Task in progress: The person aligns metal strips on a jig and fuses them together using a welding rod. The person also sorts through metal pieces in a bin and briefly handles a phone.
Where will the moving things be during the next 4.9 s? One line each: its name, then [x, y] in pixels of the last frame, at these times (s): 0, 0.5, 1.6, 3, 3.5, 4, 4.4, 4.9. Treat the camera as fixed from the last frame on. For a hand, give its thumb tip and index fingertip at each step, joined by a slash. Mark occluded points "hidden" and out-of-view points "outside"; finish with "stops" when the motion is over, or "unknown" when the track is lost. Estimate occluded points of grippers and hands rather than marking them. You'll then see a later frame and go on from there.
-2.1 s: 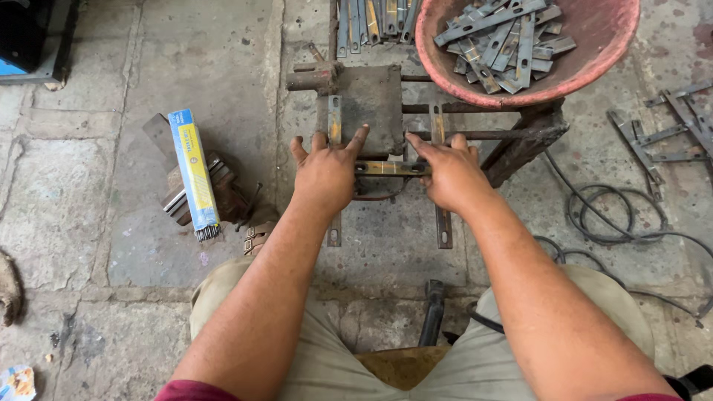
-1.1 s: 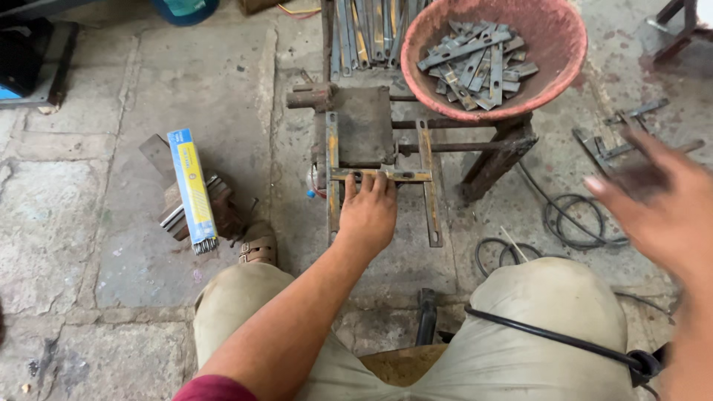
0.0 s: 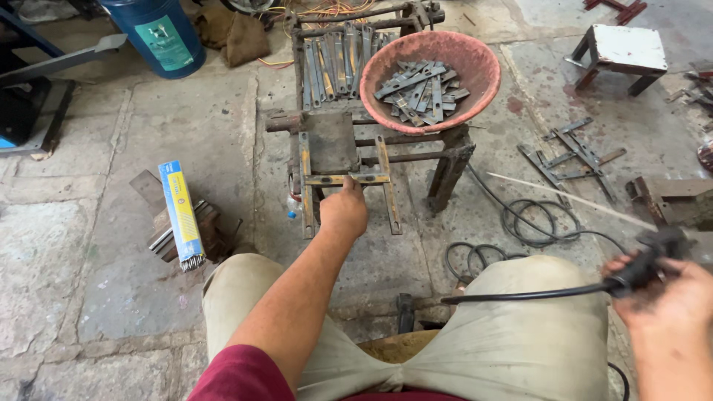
black electrode holder with welding rod: [648, 263] [523, 251] [497, 255] [509, 255] [527, 261] [502, 256] [507, 254] [514, 249]
right hand: [674, 254]/[649, 248] [483, 264]/[527, 226] [460, 271]/[502, 230] [469, 269]/[518, 224] [515, 245]/[525, 247] [463, 272]/[514, 226] [469, 268]/[512, 228] [474, 263]/[505, 238]

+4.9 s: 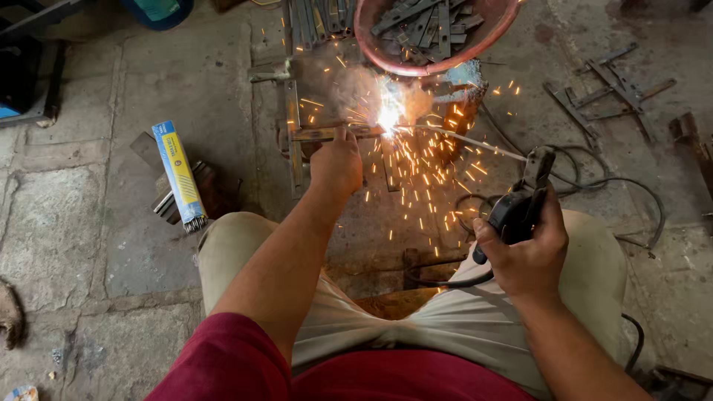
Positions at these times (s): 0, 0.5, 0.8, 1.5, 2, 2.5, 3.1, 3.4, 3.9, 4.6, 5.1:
black electrode holder with welding rod: [521, 207] [528, 208] [534, 209] [531, 207] [548, 203] [410, 246] [258, 268] [246, 260] [253, 259] [244, 257] [250, 255]
H-shaped frame of metal strips: [339, 133] [339, 133] [340, 132] [341, 131] [342, 132] [347, 131] [357, 128] [359, 131] [361, 127] [369, 123] [364, 127]
left hand: [350, 165]/[345, 138] [349, 163]/[346, 143] [350, 159]/[348, 141] [347, 167]/[346, 139] [360, 177]/[349, 137] [365, 168]/[356, 138] [378, 173]/[366, 138] [379, 169]/[372, 140] [388, 162]/[375, 132] [393, 160]/[386, 143] [386, 176]/[382, 140]
right hand: [477, 223]/[514, 194] [492, 216]/[523, 195] [498, 213]/[526, 200] [496, 210]/[524, 196] [517, 198]/[547, 191] [388, 276]/[420, 203] [267, 300]/[249, 238] [253, 292]/[236, 234] [260, 292]/[247, 229] [258, 292]/[232, 229] [262, 288]/[238, 225]

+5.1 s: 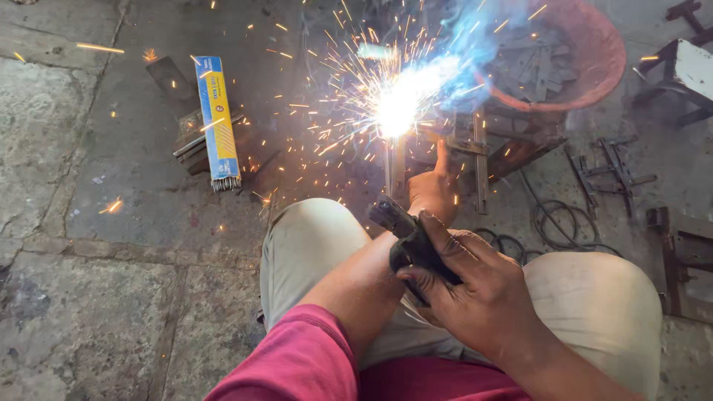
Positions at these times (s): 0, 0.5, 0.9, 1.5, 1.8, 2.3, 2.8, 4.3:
black electrode holder with welding rod: [412, 243] [421, 243] [427, 242] [649, 234] [611, 249] [628, 248] [611, 225] [568, 230]
H-shaped frame of metal strips: [439, 140] [441, 140] [441, 140] [442, 142] [426, 139] [450, 114] [442, 118] [457, 130]
left hand: [444, 193]/[452, 159] [449, 176]/[440, 144] [447, 183]/[445, 147] [445, 192]/[450, 155] [465, 172]/[460, 168] [487, 154]/[463, 155] [403, 93]/[406, 105] [437, 117]/[440, 124]
right hand: [404, 279]/[421, 209] [411, 277]/[431, 209] [414, 277]/[437, 208] [709, 228]/[662, 215] [673, 239]/[621, 234] [673, 230]/[635, 228] [566, 233]/[632, 196] [525, 249]/[586, 203]

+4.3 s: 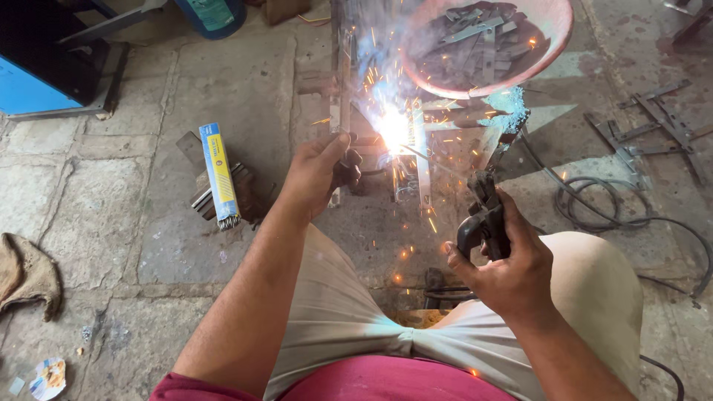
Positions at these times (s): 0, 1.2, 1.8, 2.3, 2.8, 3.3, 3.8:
black electrode holder with welding rod: [486, 221] [425, 203] [420, 203] [419, 203] [423, 203] [425, 202] [636, 267]
H-shaped frame of metal strips: [373, 143] [352, 142] [352, 138] [352, 138] [354, 140] [357, 141] [339, 145]
left hand: [345, 138]/[359, 141] [311, 188]/[312, 196] [311, 188]/[312, 194] [310, 188]/[312, 194] [310, 187]/[313, 195] [312, 188]/[314, 195] [306, 183]/[310, 190]
right hand: [449, 247]/[496, 189] [394, 225]/[427, 184] [390, 224]/[420, 192] [390, 225]/[417, 192] [395, 224]/[419, 193] [395, 224]/[419, 185] [685, 252]/[626, 245]

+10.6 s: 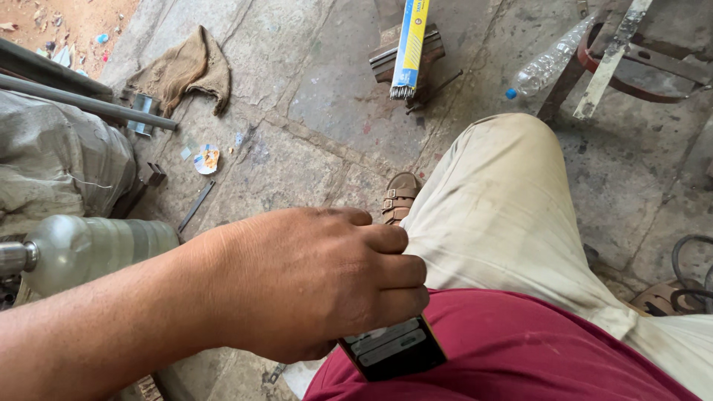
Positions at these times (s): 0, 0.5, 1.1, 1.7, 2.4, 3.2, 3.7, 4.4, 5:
black smartphone: [387, 336] [399, 336] [397, 322] [356, 284] [372, 264] [389, 280] hidden hidden hidden
left hand: [349, 323]/[397, 302] [360, 328]/[417, 300] [330, 324]/[409, 283] [353, 310]/[348, 256] [365, 267]/[369, 242] [400, 309]/[400, 232] [385, 233]/[417, 201] outside outside

